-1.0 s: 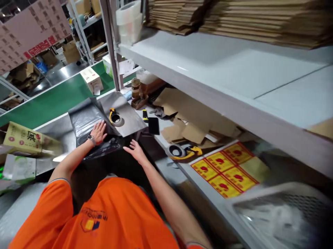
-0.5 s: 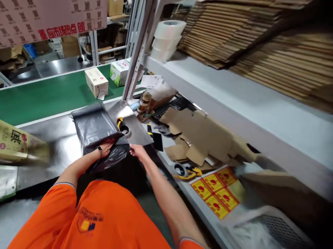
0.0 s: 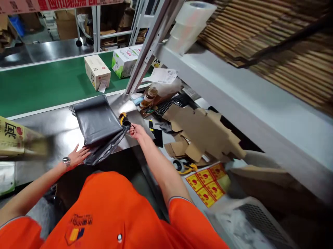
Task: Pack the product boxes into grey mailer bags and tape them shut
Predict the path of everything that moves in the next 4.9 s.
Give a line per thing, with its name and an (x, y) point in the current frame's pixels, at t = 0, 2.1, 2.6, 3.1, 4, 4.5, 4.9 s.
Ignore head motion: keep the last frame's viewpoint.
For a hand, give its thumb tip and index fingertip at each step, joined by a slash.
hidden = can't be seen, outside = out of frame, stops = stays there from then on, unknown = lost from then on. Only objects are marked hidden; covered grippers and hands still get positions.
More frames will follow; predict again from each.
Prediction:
box in grey mailer bag: (98, 123) (99, 124) (94, 124) (101, 113) (98, 116) (102, 117) (88, 120)
yellow tape dispenser: (124, 120) (124, 120) (124, 120) (124, 120) (124, 120) (131, 120) (104, 89)
left hand: (84, 159)/(91, 153) (89, 130)/(93, 136) (73, 120)/(73, 128) (91, 118)/(95, 118) (63, 120)/(53, 115) (91, 124)/(82, 119) (56, 101)/(67, 102)

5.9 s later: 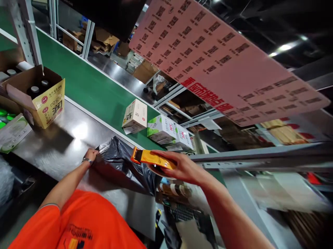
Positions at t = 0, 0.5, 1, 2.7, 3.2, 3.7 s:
box in grey mailer bag: (126, 166) (139, 169) (127, 163) hidden (120, 161) (120, 181)
yellow tape dispenser: (153, 161) (154, 157) (174, 179) (133, 173) (114, 214) (81, 239)
left hand: (97, 148)/(96, 153) (118, 160)/(122, 155) (136, 186)/(143, 172) unknown
right hand: (155, 166)/(149, 152) (157, 159)/(153, 146) (180, 184)/(177, 172) (131, 178)/(129, 169) (115, 220)/(113, 200) (82, 248)/(89, 219)

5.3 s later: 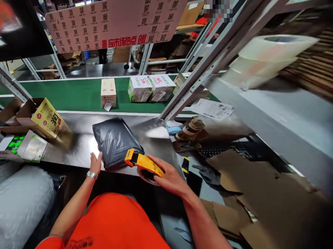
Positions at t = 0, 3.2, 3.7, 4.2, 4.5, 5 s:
box in grey mailer bag: (117, 142) (110, 117) (124, 112) (122, 114) (123, 116) (123, 116)
yellow tape dispenser: (145, 167) (139, 127) (139, 130) (125, 158) (117, 148) (104, 156)
right hand: (153, 175)/(144, 156) (143, 129)/(136, 122) (142, 131)/(137, 126) (129, 159)/(127, 150) (117, 150)/(121, 145) (107, 159)/(112, 152)

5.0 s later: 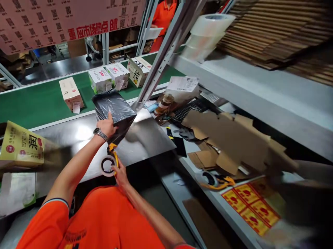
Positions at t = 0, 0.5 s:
right hand: (115, 164)/(115, 154) (112, 159)/(108, 149)

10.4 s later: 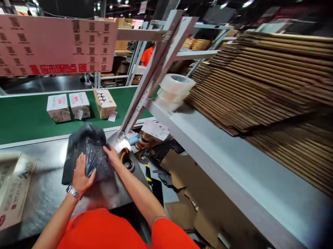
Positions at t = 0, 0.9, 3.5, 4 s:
box in grey mailer bag: (86, 155) (89, 164) (97, 158) (92, 162)
white shipping label: (156, 129) (137, 137) (101, 140) (98, 144)
left hand: (94, 170)/(87, 155) (100, 190)/(101, 180) (109, 150)/(104, 141) (108, 161)/(105, 150)
right hand: (109, 147)/(111, 146) (142, 138)/(146, 143) outside unknown

